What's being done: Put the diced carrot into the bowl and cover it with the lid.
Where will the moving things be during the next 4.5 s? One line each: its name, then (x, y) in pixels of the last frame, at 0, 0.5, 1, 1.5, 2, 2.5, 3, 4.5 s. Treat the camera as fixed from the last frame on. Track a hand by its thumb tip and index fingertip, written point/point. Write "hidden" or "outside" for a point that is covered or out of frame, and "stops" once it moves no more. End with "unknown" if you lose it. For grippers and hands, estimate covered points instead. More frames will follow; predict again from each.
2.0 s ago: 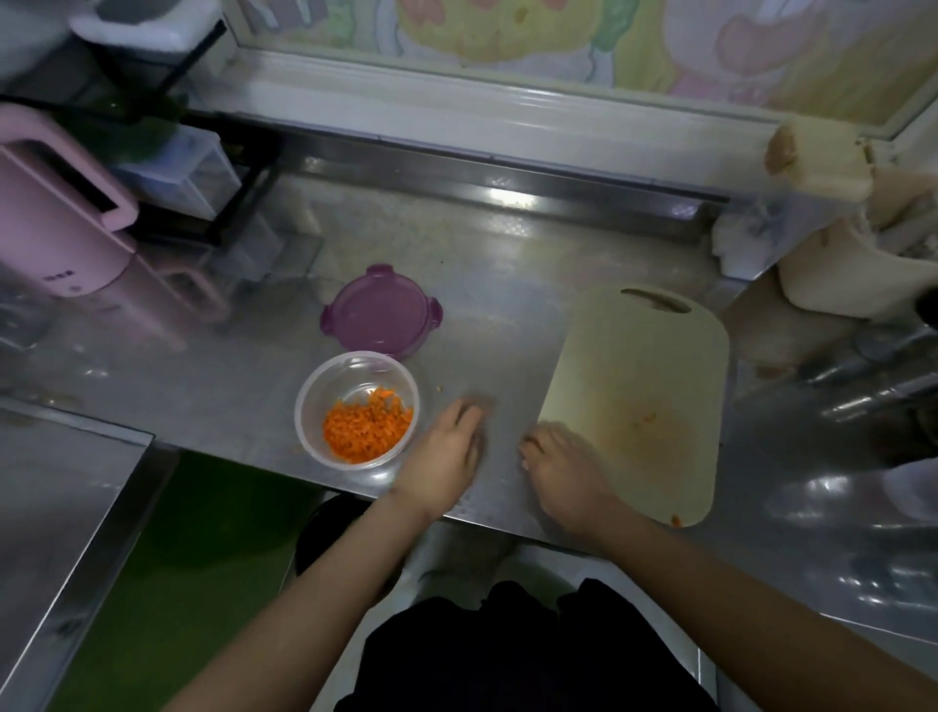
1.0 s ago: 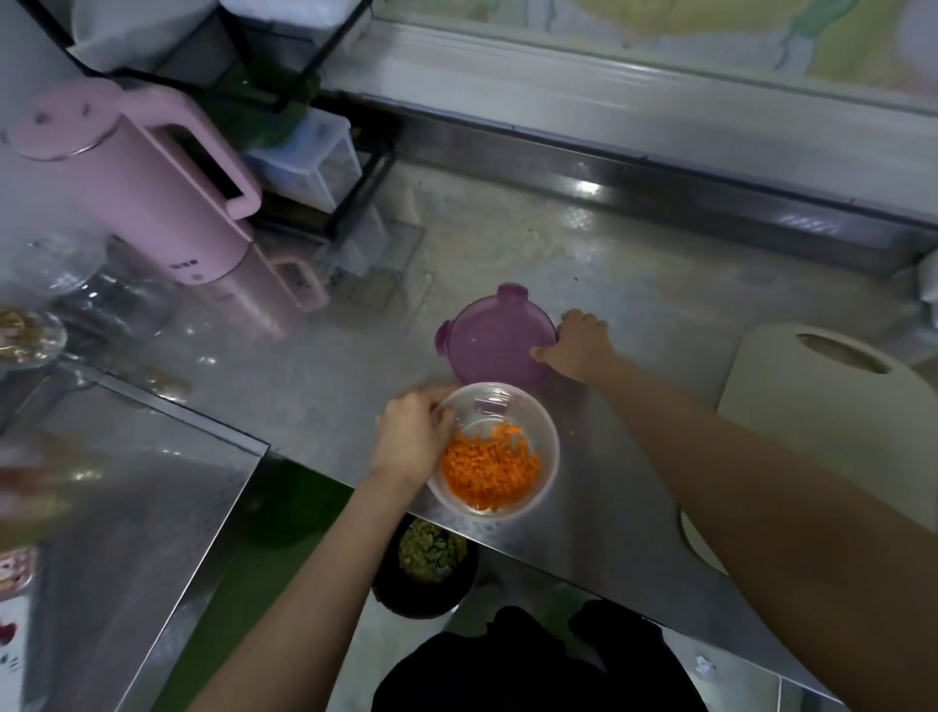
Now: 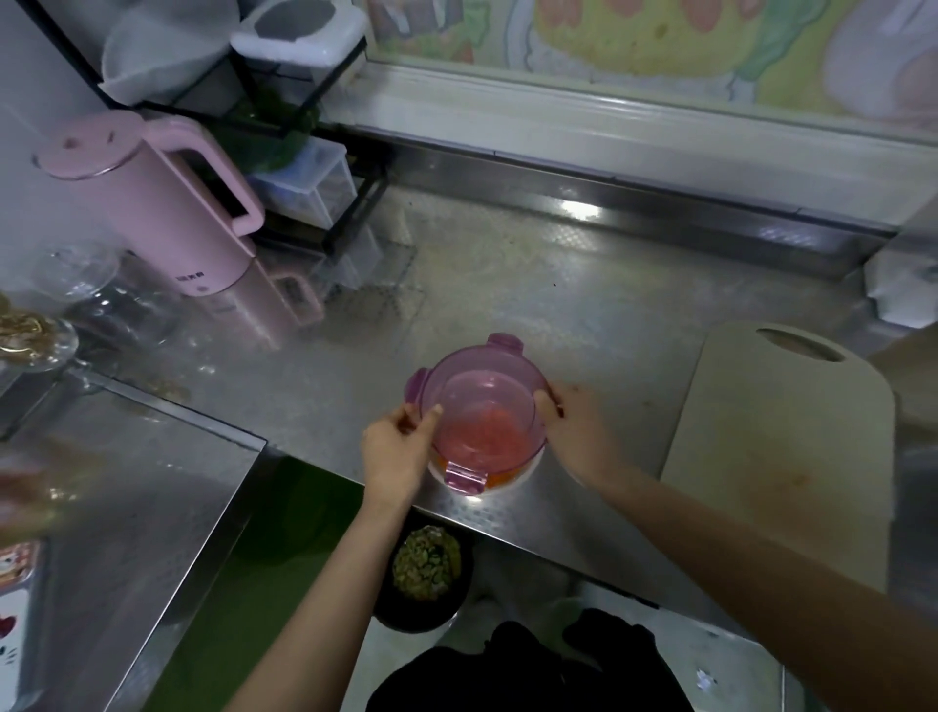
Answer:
purple round lid with clips: (482, 410) (488, 433) (484, 435) stops
left hand: (436, 404)/(429, 431) (473, 410)/(459, 366) (501, 432)/(496, 382) (497, 432)/(495, 382) (500, 432)/(496, 385) (472, 431)/(444, 383) (472, 431)/(445, 389) (456, 485)/(415, 410)
right hand: (538, 391)/(527, 390) (530, 412)/(532, 407) (536, 429)/(535, 422) (531, 446)/(521, 430) (547, 418)/(539, 438) (510, 379)/(497, 355) (503, 376)/(488, 363) (506, 407)/(490, 371)

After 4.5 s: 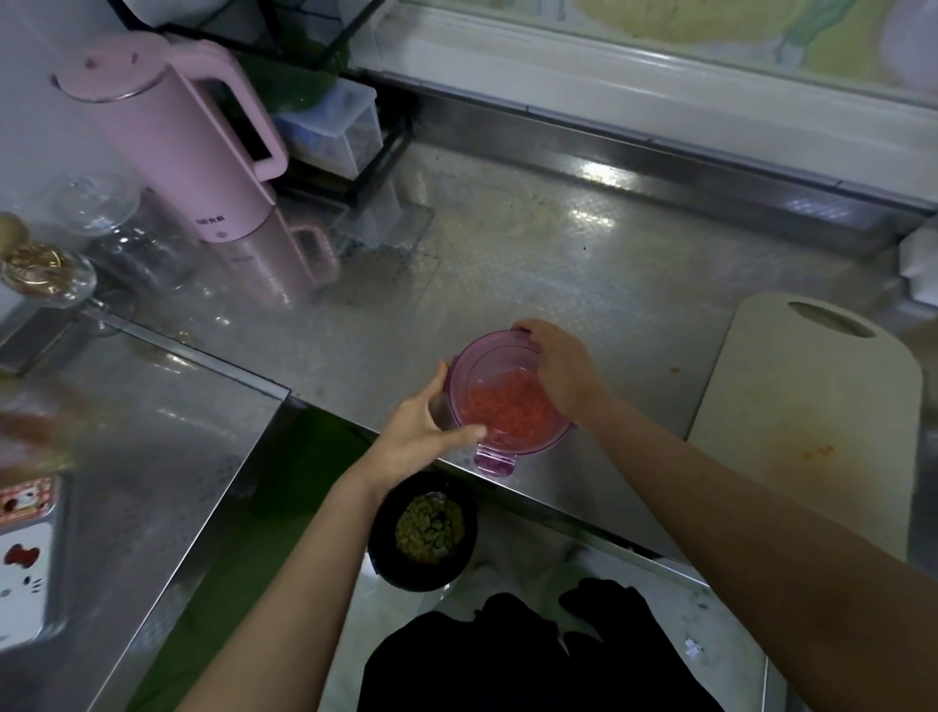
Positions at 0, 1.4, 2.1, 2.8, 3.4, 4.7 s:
purple round lid with clips: (511, 392) (508, 389) (510, 392) (473, 298) (464, 297) (464, 297)
clear bowl of diced carrot: (510, 399) (508, 397) (510, 399) (473, 311) (464, 307) (464, 307)
left hand: (487, 435)/(444, 362) (473, 445)/(467, 398) (433, 439)/(437, 401) (433, 439)/(439, 404) (552, 417)/(560, 382) (676, 400)/(681, 367)
right hand: (535, 364)/(519, 328) (530, 361)/(517, 330) (550, 369)/(553, 391) (524, 291)/(513, 313) (660, 379)/(658, 347) (785, 447)/(822, 424)

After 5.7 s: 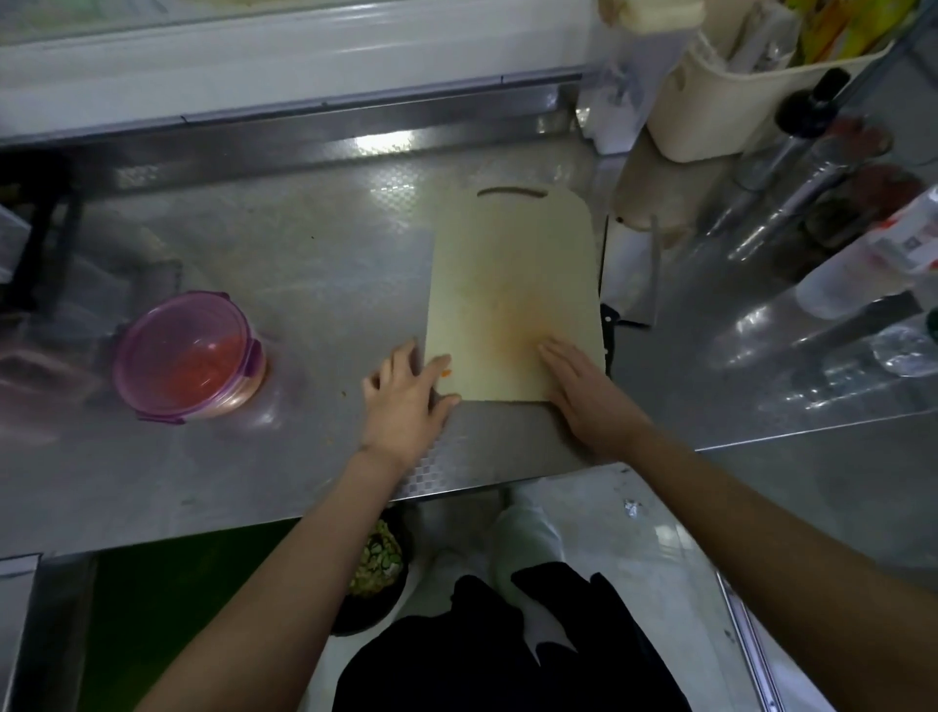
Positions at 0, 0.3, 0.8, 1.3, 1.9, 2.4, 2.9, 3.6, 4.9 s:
pale green cutting board: (513, 294) (508, 269) (495, 253) stops
left hand: (456, 390)/(445, 351) (447, 377)/(448, 338) (431, 371)/(451, 336) (441, 362)/(459, 325) (411, 369)/(423, 349) (345, 413)/(352, 388) (351, 411)/(356, 388) (403, 397)/(413, 358) (313, 429)/(309, 396)
right hand: (550, 382)/(543, 338) (556, 343)/(556, 304) (505, 402)/(508, 363) (463, 433)/(467, 402) (481, 387)/(477, 350) (432, 419)/(423, 388) (451, 411)/(451, 374) (491, 391)/(492, 362) (391, 375)/(390, 336)

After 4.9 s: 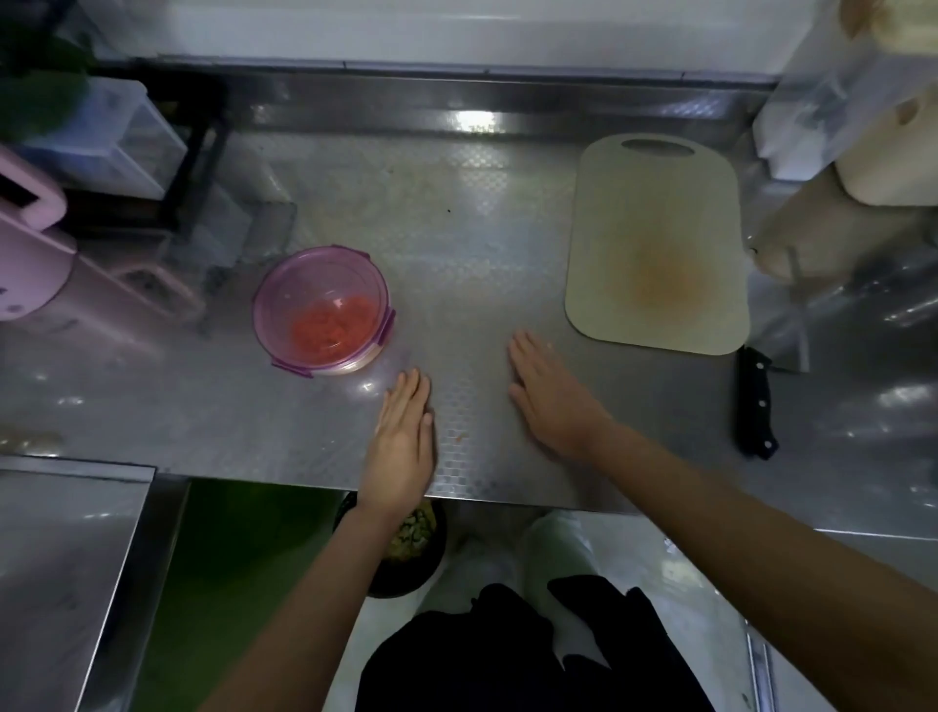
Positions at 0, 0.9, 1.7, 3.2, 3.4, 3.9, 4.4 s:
left hand: (428, 410)/(425, 374) (433, 432)/(436, 397) (429, 440)/(435, 405) (471, 515)/(498, 516) (472, 521)/(515, 526) (471, 520)/(503, 527) (472, 516)/(510, 524)
right hand: (513, 372)/(516, 330) (493, 439)/(497, 414) (488, 481)/(483, 430) (518, 559)/(466, 532) (531, 479)/(517, 445) (516, 550)/(487, 514) (509, 578)/(482, 545)

